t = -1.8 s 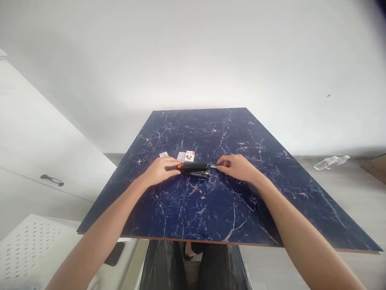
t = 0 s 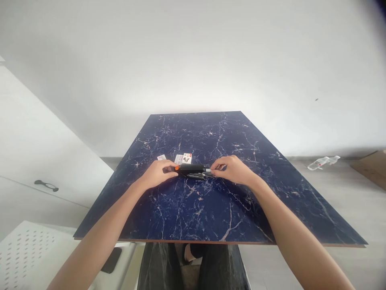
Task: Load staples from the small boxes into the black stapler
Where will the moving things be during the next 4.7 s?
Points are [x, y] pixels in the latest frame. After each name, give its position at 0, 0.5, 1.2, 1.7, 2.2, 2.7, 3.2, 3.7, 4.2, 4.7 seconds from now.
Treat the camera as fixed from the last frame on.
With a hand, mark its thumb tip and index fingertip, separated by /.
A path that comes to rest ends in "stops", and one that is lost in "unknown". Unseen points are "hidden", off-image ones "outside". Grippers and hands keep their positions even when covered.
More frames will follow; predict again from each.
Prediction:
red and white staple box: [162, 158] [162, 158] [162, 158] [162, 158] [162, 158] [162, 158] [162, 162] [176, 160] [175, 163] [176, 166]
left hand: [177, 173]/[179, 167] [178, 173]/[179, 168] [177, 174]/[179, 168] [178, 175]/[180, 161] [178, 176]/[180, 161] [184, 179]/[182, 160] [163, 159]/[162, 151] [176, 167]/[178, 150] [177, 172]/[180, 154] [179, 176]/[183, 158]
right hand: [213, 171]/[211, 172] [213, 175]/[210, 177] [217, 175]/[220, 178] [209, 185]/[203, 170] [201, 187]/[200, 155] [201, 184]/[200, 155] [203, 175]/[201, 154] [204, 174]/[199, 157] [203, 175]/[199, 158] [205, 170]/[201, 156]

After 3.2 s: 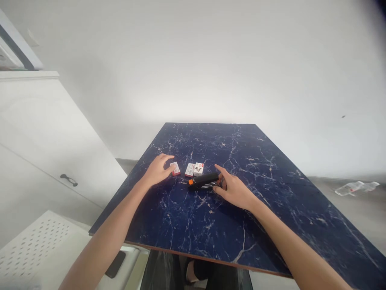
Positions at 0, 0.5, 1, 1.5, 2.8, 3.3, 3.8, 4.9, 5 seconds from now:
black stapler with orange button: [204, 180] [205, 180] [205, 181] [204, 181] [208, 186] stops
red and white staple box: [175, 168] [189, 168] [187, 171] [189, 175] [197, 195] stops
small white box with black picture: [198, 168] [198, 168] [198, 168] [198, 168] [198, 170] [198, 173] [196, 178] [200, 178] [200, 178]
left hand: [177, 166]/[176, 158] [189, 175]/[191, 159] [189, 181]/[193, 163] [191, 184]/[196, 167] [201, 185]/[205, 168] [197, 177]/[198, 171] [197, 181]/[201, 175] [196, 212]/[204, 170] [196, 214]/[204, 171]
right hand: [216, 187]/[215, 165] [216, 186]/[212, 168] [216, 186]/[212, 168] [218, 182]/[214, 167] [213, 200]/[209, 168] stops

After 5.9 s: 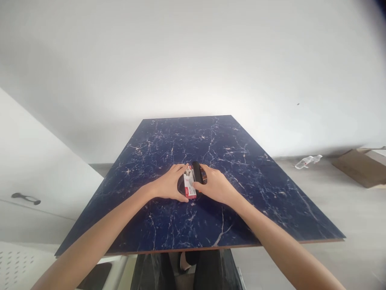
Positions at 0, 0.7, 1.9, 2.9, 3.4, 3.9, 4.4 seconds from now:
black stapler with orange button: [198, 175] [260, 153] stops
red and white staple box: [190, 188] [255, 160] [251, 161] stops
small white box with black picture: [188, 173] [251, 149] [245, 151] stops
left hand: [189, 201]/[191, 163] [255, 170]/[250, 141] [191, 193]/[198, 177] [191, 199]/[198, 178] [191, 200]/[197, 178] [192, 199]/[197, 176] [184, 178]/[187, 165]
right hand: [198, 182]/[195, 170] [259, 153]/[257, 149] [195, 195]/[188, 172] [194, 197]/[188, 175] [193, 198]/[189, 170] [193, 197]/[189, 173] [219, 153]/[221, 140]

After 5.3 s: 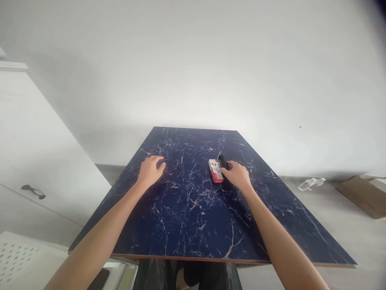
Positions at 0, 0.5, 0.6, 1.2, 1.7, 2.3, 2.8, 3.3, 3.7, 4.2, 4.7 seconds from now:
black stapler with orange button: [224, 167] [181, 165] [170, 165] [160, 164] [161, 164] [163, 165] [160, 164] [156, 163] [153, 164] [158, 163] [158, 163]
red and white staple box: [217, 174] [174, 173] [163, 173] [150, 170] [153, 169] hidden hidden hidden [138, 168] [143, 149] hidden
small white box with black picture: [213, 164] [173, 163] [164, 162] [155, 160] [157, 160] [154, 161] stops
left hand: [164, 163]/[164, 159] [154, 160]/[156, 156] [152, 160]/[155, 157] [157, 173]/[159, 165] [157, 176]/[158, 167] [164, 177]/[163, 169] [154, 169]/[155, 166] [155, 169]/[153, 168] [143, 160]/[146, 158] [146, 155]/[146, 147] [165, 166]/[164, 165]
right hand: [223, 168]/[225, 165] [178, 167]/[184, 158] [167, 167]/[175, 157] [167, 153]/[162, 158] [168, 155]/[162, 159] [178, 158]/[175, 158] [177, 164]/[171, 164] [172, 162]/[169, 161] [168, 163]/[168, 161] [185, 171]/[183, 170] [197, 181]/[192, 178]

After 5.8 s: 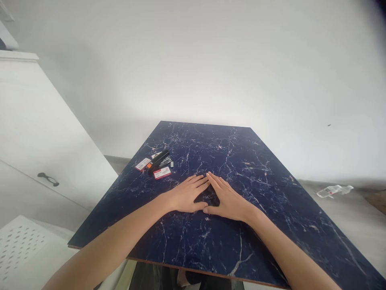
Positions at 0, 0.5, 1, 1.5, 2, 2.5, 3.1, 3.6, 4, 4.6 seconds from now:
black stapler with orange button: [159, 161] [159, 161] [159, 161] [164, 158] [199, 180] stops
red and white staple box: [162, 172] [162, 172] [162, 172] [163, 173] [186, 196] stops
small white box with black picture: [156, 155] [156, 155] [159, 153] [162, 152] [201, 171] stops
silver strip of staples: [172, 164] [172, 164] [172, 164] [172, 164] [172, 164] [172, 164] [172, 164] [202, 196] [214, 183] [213, 184]
left hand: [208, 206]/[215, 182] [208, 203]/[213, 184] [172, 155]/[173, 143] [165, 164]/[165, 156] [198, 189]/[203, 175] [187, 183]/[188, 179] [184, 181]/[187, 177] [186, 186]/[190, 175] [186, 182]/[189, 173] [186, 182]/[190, 173]
right hand: [205, 209]/[207, 174] [205, 206]/[205, 177] [206, 199]/[204, 180] [205, 197]/[204, 181] [211, 186]/[209, 180] [211, 184]/[212, 184] [226, 184]/[222, 180] [206, 198]/[202, 201] [222, 184]/[218, 185] [220, 186]/[216, 188]

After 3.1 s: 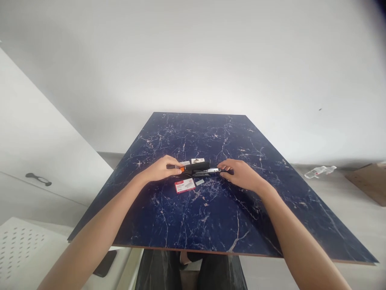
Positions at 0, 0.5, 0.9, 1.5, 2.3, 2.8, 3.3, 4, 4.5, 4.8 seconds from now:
black stapler with orange button: [196, 169] [194, 169] [195, 169] [195, 169] [194, 168] [213, 173] [213, 174] [221, 177] stops
red and white staple box: [185, 185] [185, 185] [185, 185] [185, 185] [185, 185] [198, 198] [194, 197] hidden hidden hidden
red and white staple box: [185, 164] [185, 164] [185, 164] [185, 164] [185, 164] [194, 169] [200, 175] [201, 179] [206, 183] [206, 184]
silver strip of staples: [200, 182] [199, 184] [210, 171] [209, 173] hidden hidden hidden hidden hidden hidden
left hand: [181, 171]/[184, 167] [183, 176]/[186, 166] [183, 173]/[186, 163] [183, 173]/[186, 164] [181, 176]/[187, 164] [205, 190]/[209, 176] [198, 181]/[200, 175] [204, 192]/[203, 167] [206, 198]/[211, 167] [209, 198]/[211, 164]
right hand: [222, 171]/[218, 169] [203, 186]/[199, 190] [218, 172]/[215, 173] [216, 173]/[212, 176] [215, 185]/[215, 177] [210, 168]/[217, 168] [211, 171]/[217, 167] [217, 173]/[222, 169] stops

